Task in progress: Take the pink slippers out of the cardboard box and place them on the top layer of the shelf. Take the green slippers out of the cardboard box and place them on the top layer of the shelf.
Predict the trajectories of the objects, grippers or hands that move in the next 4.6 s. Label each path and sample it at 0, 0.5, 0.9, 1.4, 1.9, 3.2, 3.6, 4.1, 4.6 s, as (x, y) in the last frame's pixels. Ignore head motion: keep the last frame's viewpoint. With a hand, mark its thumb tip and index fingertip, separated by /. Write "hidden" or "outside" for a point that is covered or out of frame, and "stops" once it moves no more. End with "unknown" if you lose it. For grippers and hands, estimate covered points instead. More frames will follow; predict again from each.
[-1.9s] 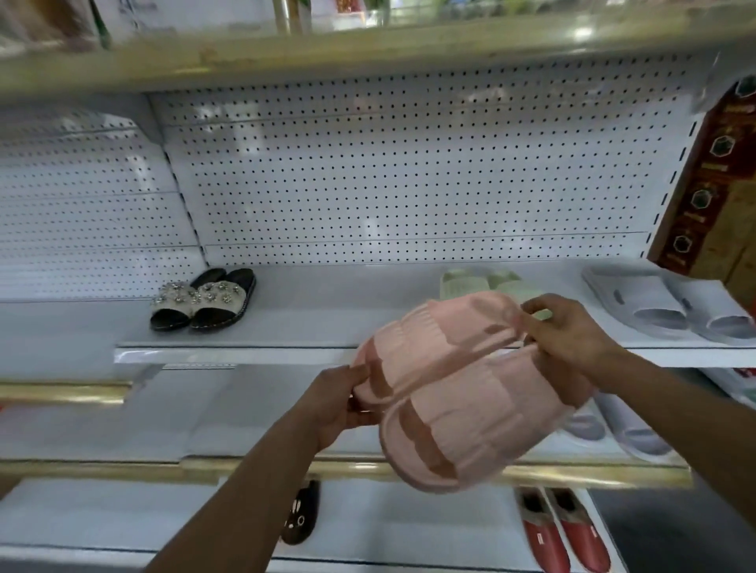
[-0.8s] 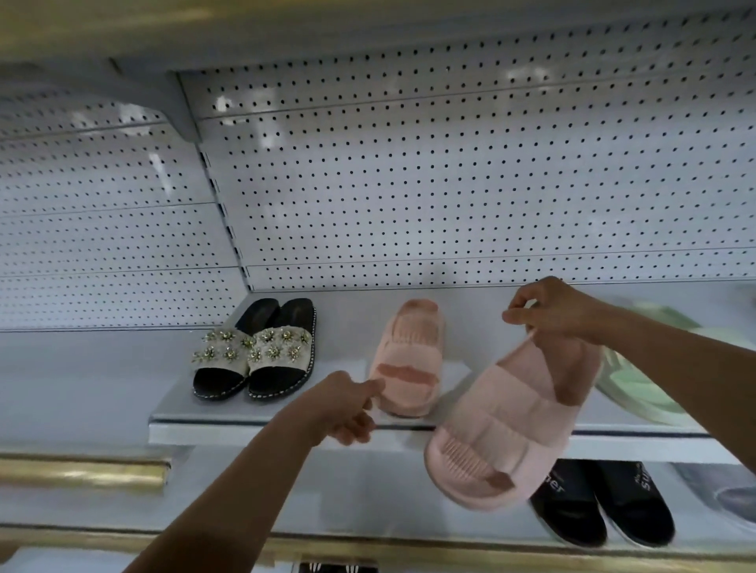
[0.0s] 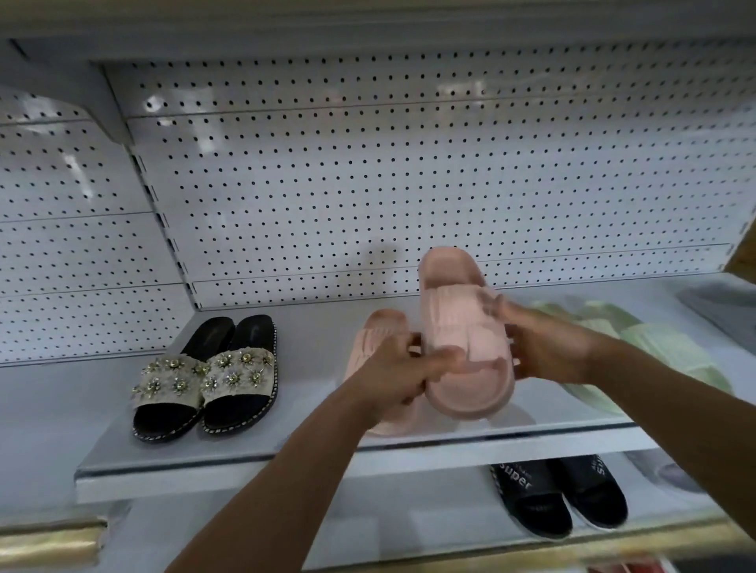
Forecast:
pink slipper: (378, 348) (381, 373) (381, 377) (401, 375) stops
pink slipper: (464, 333) (454, 360) (448, 356) stops
left hand: (463, 359)/(448, 361) (394, 398)/(392, 322) (410, 381)/(396, 318) (637, 374)/(637, 375) outside outside outside outside outside
right hand: (483, 305)/(462, 323) (460, 358)/(469, 360) (468, 349)/(479, 345) (747, 409)/(715, 428) outside outside outside outside outside

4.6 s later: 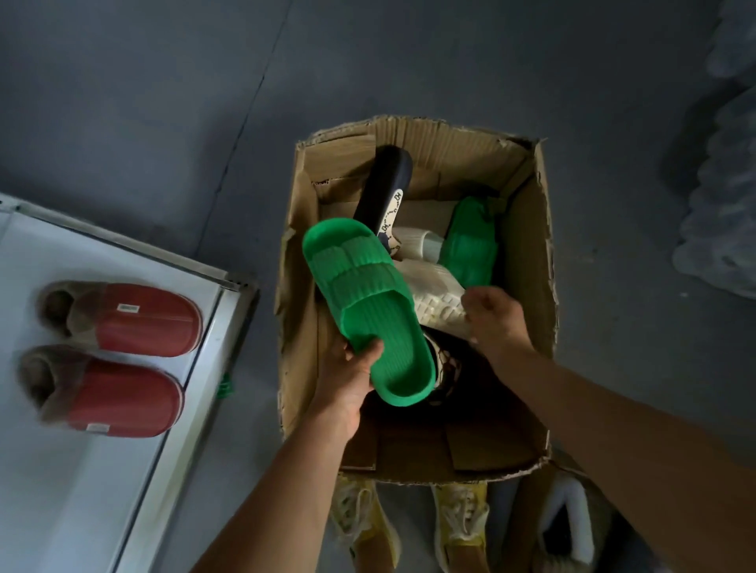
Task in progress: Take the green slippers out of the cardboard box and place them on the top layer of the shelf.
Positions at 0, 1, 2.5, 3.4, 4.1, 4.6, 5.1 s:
bright green slipper: (369, 310) (336, 324) hidden hidden hidden hidden hidden
left hand: (382, 339)/(370, 323) (342, 365)/(333, 343) unknown
right hand: (466, 292)/(462, 292) (469, 274)/(472, 272) unknown

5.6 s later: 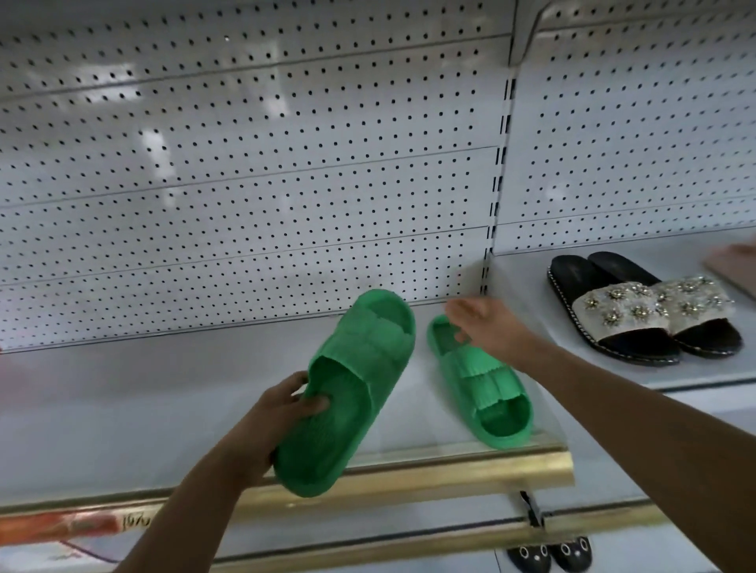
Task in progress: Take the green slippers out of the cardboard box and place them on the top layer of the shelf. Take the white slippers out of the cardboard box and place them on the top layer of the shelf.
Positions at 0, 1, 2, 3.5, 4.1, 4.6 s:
bright green slipper: (347, 388) (399, 374) (632, 495) hidden hidden hidden
left hand: (331, 404)/(333, 382) (400, 410)/(388, 354) outside outside outside outside
right hand: (444, 307)/(445, 318) (429, 428)/(436, 433) outside outside outside outside

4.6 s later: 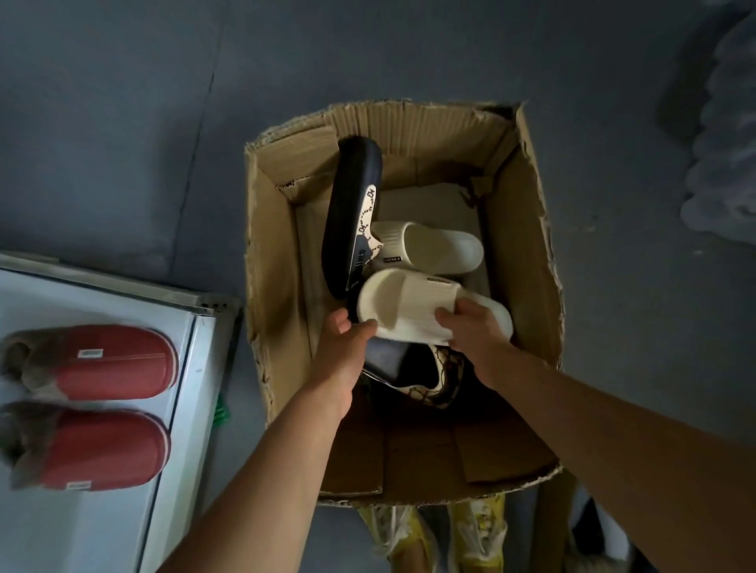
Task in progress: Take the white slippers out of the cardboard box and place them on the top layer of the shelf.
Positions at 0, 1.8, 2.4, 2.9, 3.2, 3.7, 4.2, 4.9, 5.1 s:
white slipper: (430, 310) (328, 248) (305, 237) outside hidden hidden hidden hidden hidden
white slipper: (426, 248) (435, 260) (426, 259) (383, 207) hidden hidden hidden hidden hidden
left hand: (373, 318)/(347, 308) (320, 330)/(313, 300) (299, 322)/(293, 291) outside unknown
right hand: (434, 312)/(433, 308) (424, 268)/(431, 251) (459, 254)/(462, 266) unknown

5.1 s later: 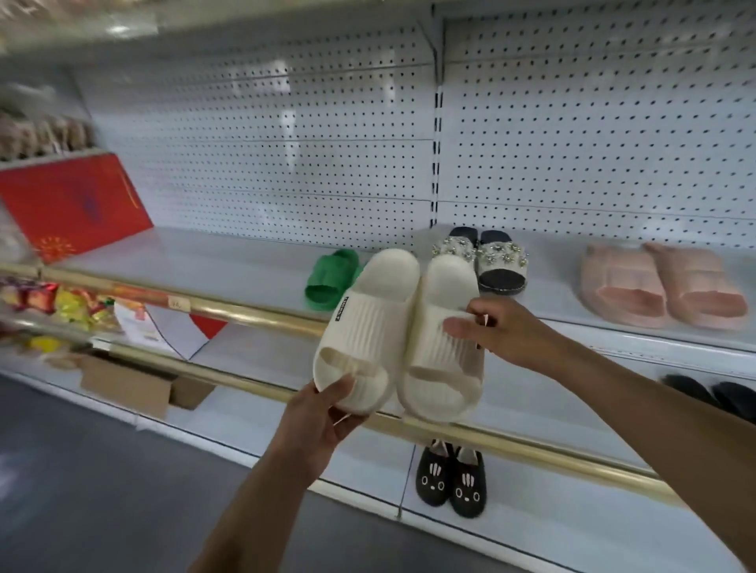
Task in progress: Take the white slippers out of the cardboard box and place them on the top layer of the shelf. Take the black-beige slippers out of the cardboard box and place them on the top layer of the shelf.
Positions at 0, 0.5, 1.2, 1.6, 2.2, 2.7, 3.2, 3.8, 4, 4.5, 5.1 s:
white slipper: (367, 331) (266, 282) (225, 254) (236, 255) (240, 264) (229, 258) (229, 258) hidden hidden hidden hidden
white slipper: (443, 338) (323, 270) (253, 255) (248, 255) (249, 265) (247, 267) (247, 267) hidden hidden hidden hidden
left hand: (353, 382)/(355, 368) (249, 317)/(254, 309) (204, 267)/(211, 269) (220, 269)/(225, 265) (217, 278)/(214, 271) (232, 239)/(236, 237) (337, 256)/(343, 252) (641, 407)/(651, 416) outside outside outside
right hand: (445, 322)/(473, 337) (326, 262)/(346, 271) (253, 252)/(274, 259) (245, 251)/(264, 256) (246, 258)/(265, 254) (266, 250)/(277, 241) (360, 273)/(372, 258) (752, 538)/outside outside outside outside

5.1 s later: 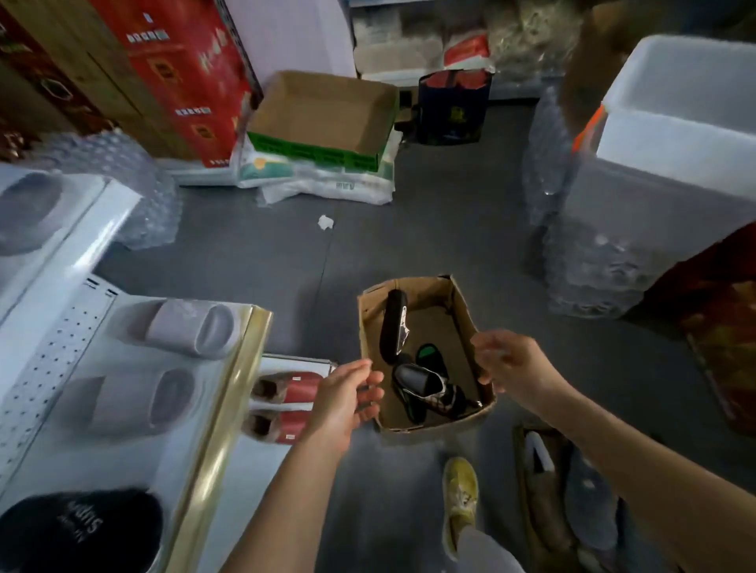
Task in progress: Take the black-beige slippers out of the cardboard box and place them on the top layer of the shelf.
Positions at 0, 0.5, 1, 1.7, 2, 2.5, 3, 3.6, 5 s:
black-beige patterned slipper: (395, 326) (395, 326) (395, 326) (397, 318) (389, 323) (390, 334) (404, 335) (360, 403) hidden
black-beige patterned slipper: (429, 389) (429, 389) (429, 389) (424, 384) (427, 380) (448, 347) (447, 325) (417, 362) outside
left hand: (368, 366)/(373, 361) (400, 317)/(405, 315) (409, 330)/(395, 328) (401, 316)/(389, 312) (386, 324)/(378, 317) (374, 321)/(374, 318) (378, 308)/(387, 303) (316, 374)/(332, 370) unknown
right hand: (482, 355)/(475, 344) (461, 329)/(454, 327) (442, 353)/(437, 353) (442, 382)/(442, 373) (449, 378)/(449, 369) (466, 348)/(462, 354) (469, 313)/(470, 320) (416, 323)/(413, 342) unknown

